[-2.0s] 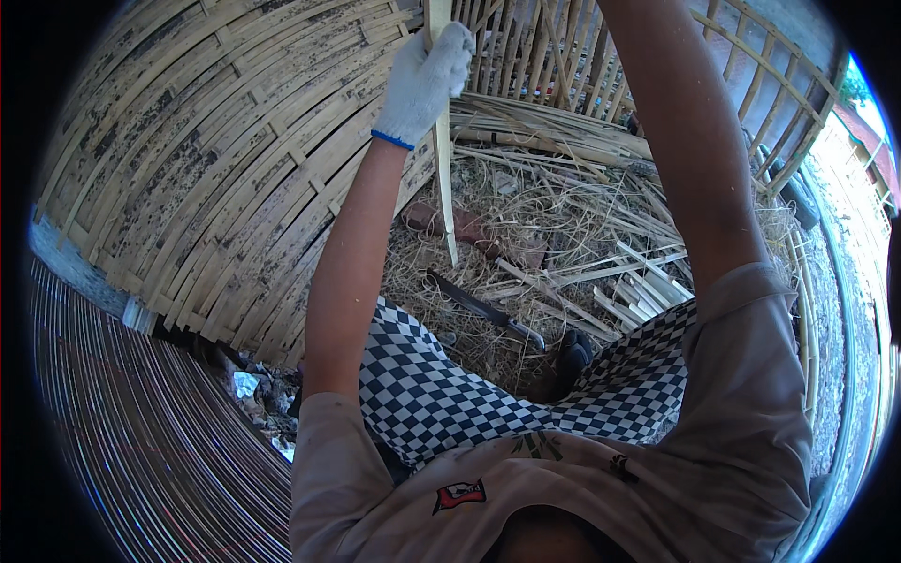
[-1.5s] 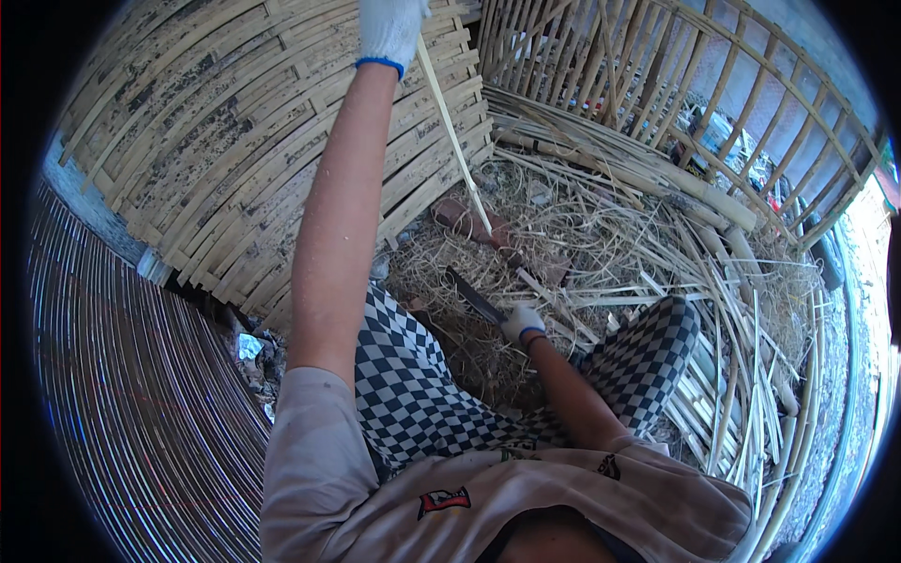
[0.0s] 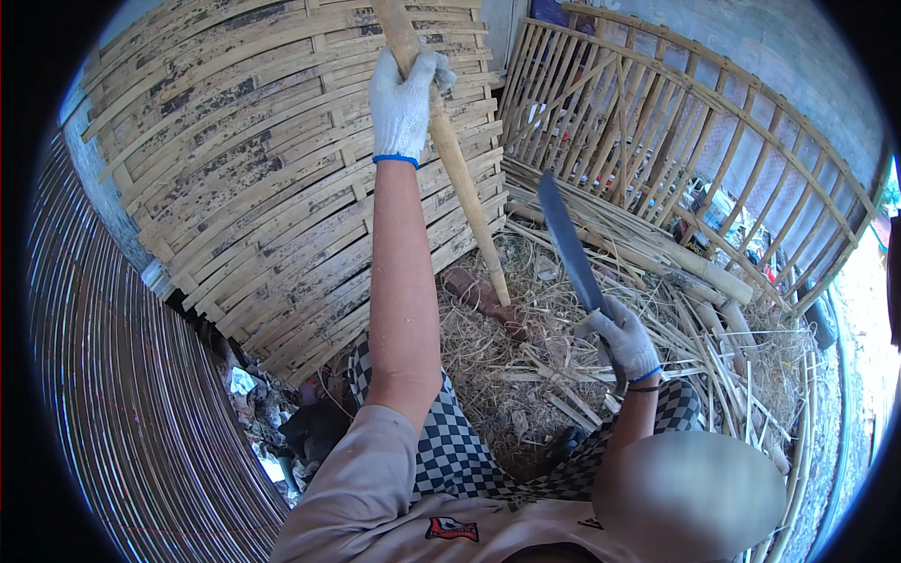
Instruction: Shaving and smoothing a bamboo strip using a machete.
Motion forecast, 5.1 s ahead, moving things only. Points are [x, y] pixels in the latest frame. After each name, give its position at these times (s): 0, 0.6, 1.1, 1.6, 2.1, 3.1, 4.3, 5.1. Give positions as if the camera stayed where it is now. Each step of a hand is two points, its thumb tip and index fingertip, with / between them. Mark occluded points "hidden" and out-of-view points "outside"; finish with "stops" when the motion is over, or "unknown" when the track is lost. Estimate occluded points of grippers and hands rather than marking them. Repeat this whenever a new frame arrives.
long bamboo strip: [442, 129] [447, 134] [478, 158] [481, 158] [487, 162] [467, 162] [432, 172] [442, 182]
machete: [586, 286] [548, 242] [531, 192] [527, 206] [518, 210] [501, 231] [495, 262] [516, 324]
left hand: [434, 53]/[434, 54] [400, 30]/[442, 50] [441, 19]/[477, 60] [446, 20]/[476, 58] [447, 15]/[479, 56] [421, 9]/[457, 46] [350, 27]/[391, 53] [354, 28]/[389, 52]
right hand: [594, 315]/[589, 322] [551, 249]/[541, 252] [519, 182]/[526, 189] [517, 200]/[529, 203] [517, 203]/[523, 210] [506, 234]/[509, 237] [500, 276]/[506, 276] [513, 338]/[517, 342]

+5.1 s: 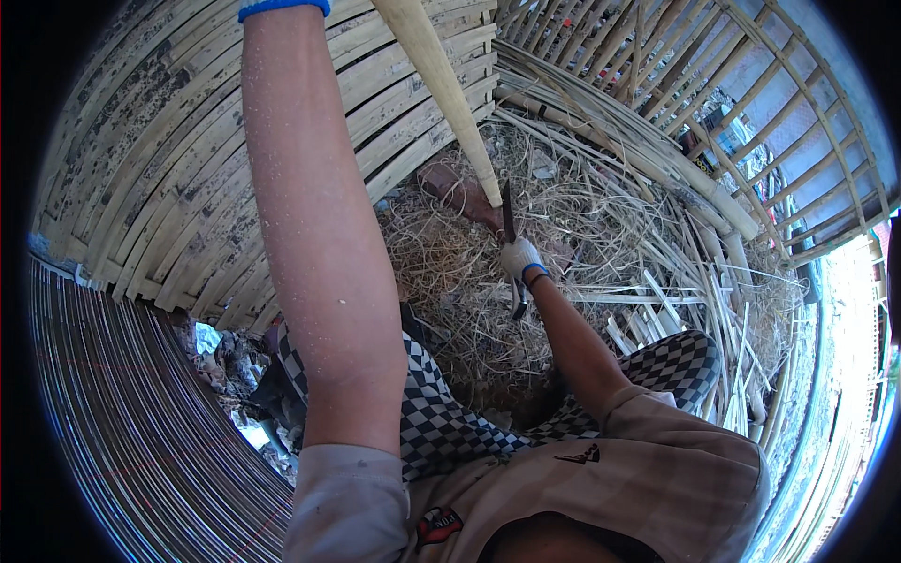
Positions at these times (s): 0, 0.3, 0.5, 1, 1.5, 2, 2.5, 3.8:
long bamboo strip: [427, 53] [382, 20] [391, 1] [578, 24] [514, 21] [558, 15] [564, 32] [500, 28]
machete: [510, 235] [519, 246] [536, 197] [606, 80] [528, 155] [584, 89] [615, 99] [535, 95]
right hand: [503, 247]/[507, 250] [513, 252]/[512, 259] [533, 210]/[528, 211] [605, 98]/[606, 99] [527, 169]/[546, 157] [574, 93]/[582, 90] [606, 125]/[612, 114] [525, 125]/[537, 123]

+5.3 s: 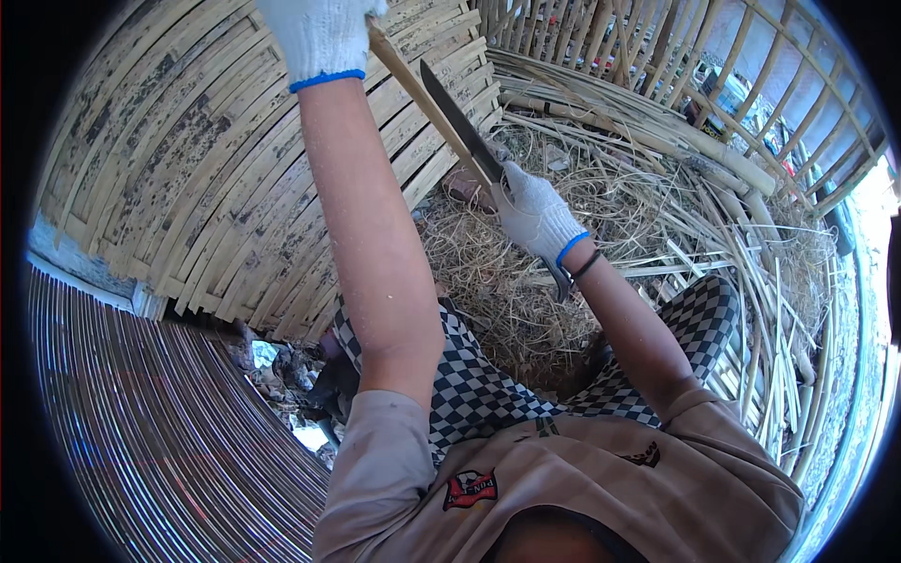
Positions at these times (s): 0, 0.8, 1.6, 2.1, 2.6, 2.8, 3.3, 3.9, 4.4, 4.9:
long bamboo strip: [403, 70] [456, 50] [456, 63] [452, 69] [440, 77] [428, 80] [431, 67] [380, 81] [356, 122] [347, 189]
machete: [490, 166] [518, 161] [529, 197] [523, 181] [511, 169] [519, 207] [533, 229] [535, 232] [554, 247] [526, 257]
left hand: outside outside outside outside outside outside outside outside [214, 26]/[209, 56] [162, 143]/[183, 168]
right hand: [496, 185]/[505, 179] [514, 157]/[520, 155] [526, 199]/[533, 196] [523, 191]/[529, 185] [518, 189]/[525, 181] [516, 207]/[523, 202] [527, 239]/[536, 233] [529, 240]/[530, 243] [555, 244]/[552, 251] [528, 254]/[525, 262]

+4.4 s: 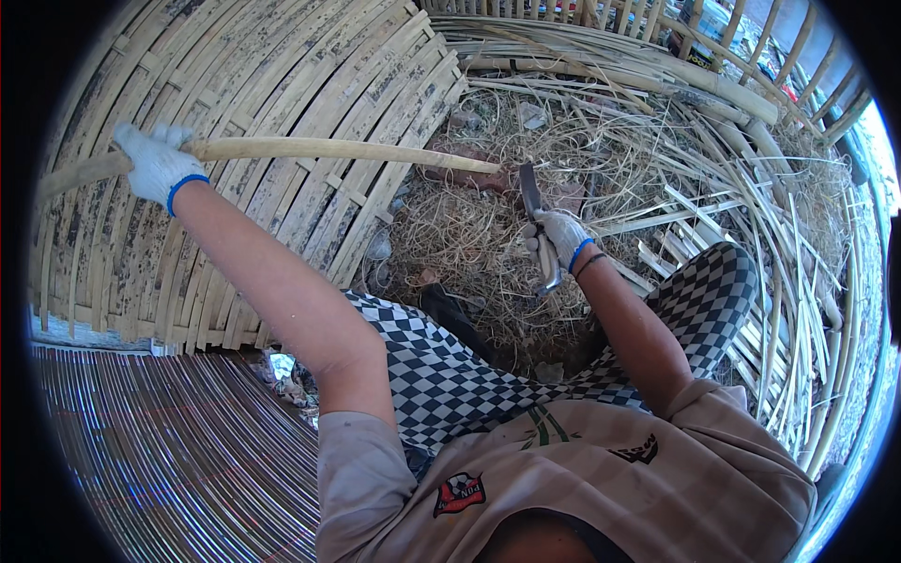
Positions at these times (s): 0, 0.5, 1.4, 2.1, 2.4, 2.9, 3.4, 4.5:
long bamboo strip: [289, 146] [304, 208] [315, 216] [311, 222] [311, 224] [309, 224] stops
machete: [535, 215] [505, 231] [501, 231] [511, 229] [511, 230] [506, 229] [502, 230] [501, 217]
left hand: [126, 123]/[139, 139] [127, 228]/[151, 241] [133, 253]/[158, 267] [137, 250]/[159, 271] [134, 256]/[157, 274] [133, 257]/[158, 274] [139, 268]/[167, 279] [139, 269]/[169, 278]
right hand: [536, 212]/[533, 219] [506, 228]/[505, 237] [499, 229]/[499, 239] [512, 227]/[511, 241] [510, 227]/[510, 242] [503, 228]/[504, 245] [497, 232]/[498, 249] [498, 216]/[502, 232]

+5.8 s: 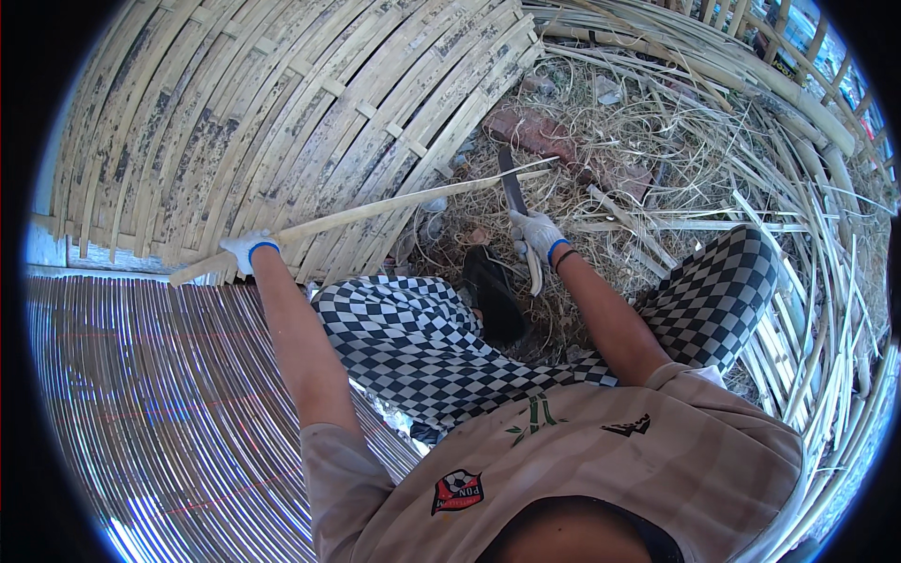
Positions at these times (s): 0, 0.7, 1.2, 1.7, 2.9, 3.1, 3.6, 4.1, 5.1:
long bamboo strip: [363, 213] [329, 202] [390, 73] [601, 23] outside outside outside outside outside
machete: [520, 208] [519, 182] [682, 63] hidden hidden hidden hidden hidden hidden
left hand: [217, 247]/[237, 242] [151, 320]/[168, 289] [209, 236]/[236, 205] [513, 159]/[520, 141] outside/[578, 5] outside/[539, 31] outside/[549, 14] outside/[563, 16] outside/[583, 26]
right hand: [509, 213]/[510, 221] [514, 190]/[512, 197] [680, 55]/[663, 70] unknown

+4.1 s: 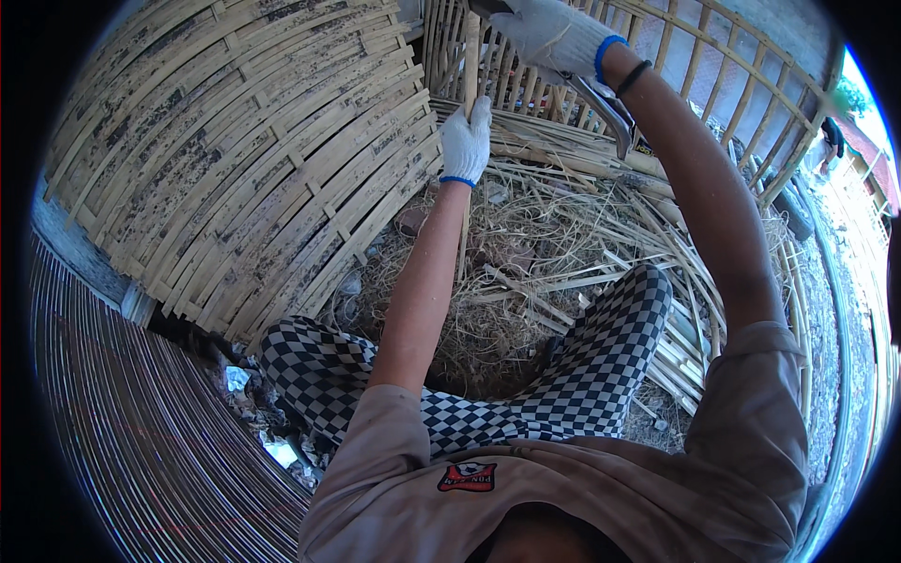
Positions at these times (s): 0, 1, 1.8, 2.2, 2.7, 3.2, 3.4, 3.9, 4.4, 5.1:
long bamboo strip: [470, 91] [482, 99] [485, 99] [482, 101] [486, 101] [484, 100] [490, 104] [485, 109] [486, 108] [503, 110]
machete: [507, 10] [520, 21] [524, 25] [618, 81] [521, 28] [521, 23] [532, 26] [535, 46] [522, 30] [536, 22]
left hand: [487, 97]/[487, 123] [499, 107]/[497, 130] [502, 108]/[501, 133] [499, 112]/[496, 133] [501, 111]/[499, 133] [500, 112]/[497, 132] [505, 114]/[499, 136] [502, 120]/[497, 142] [500, 121]/[495, 139] [518, 121]/[509, 140]
right hand: [493, 22]/[514, 36] [515, 33]/[531, 42] [516, 33]/[535, 37] outside [523, 41]/[549, 45] [518, 20]/[530, 24] [521, 36]/[534, 43] [514, 59]/[529, 90] [526, 39]/[537, 45] [537, 32]/[550, 47]

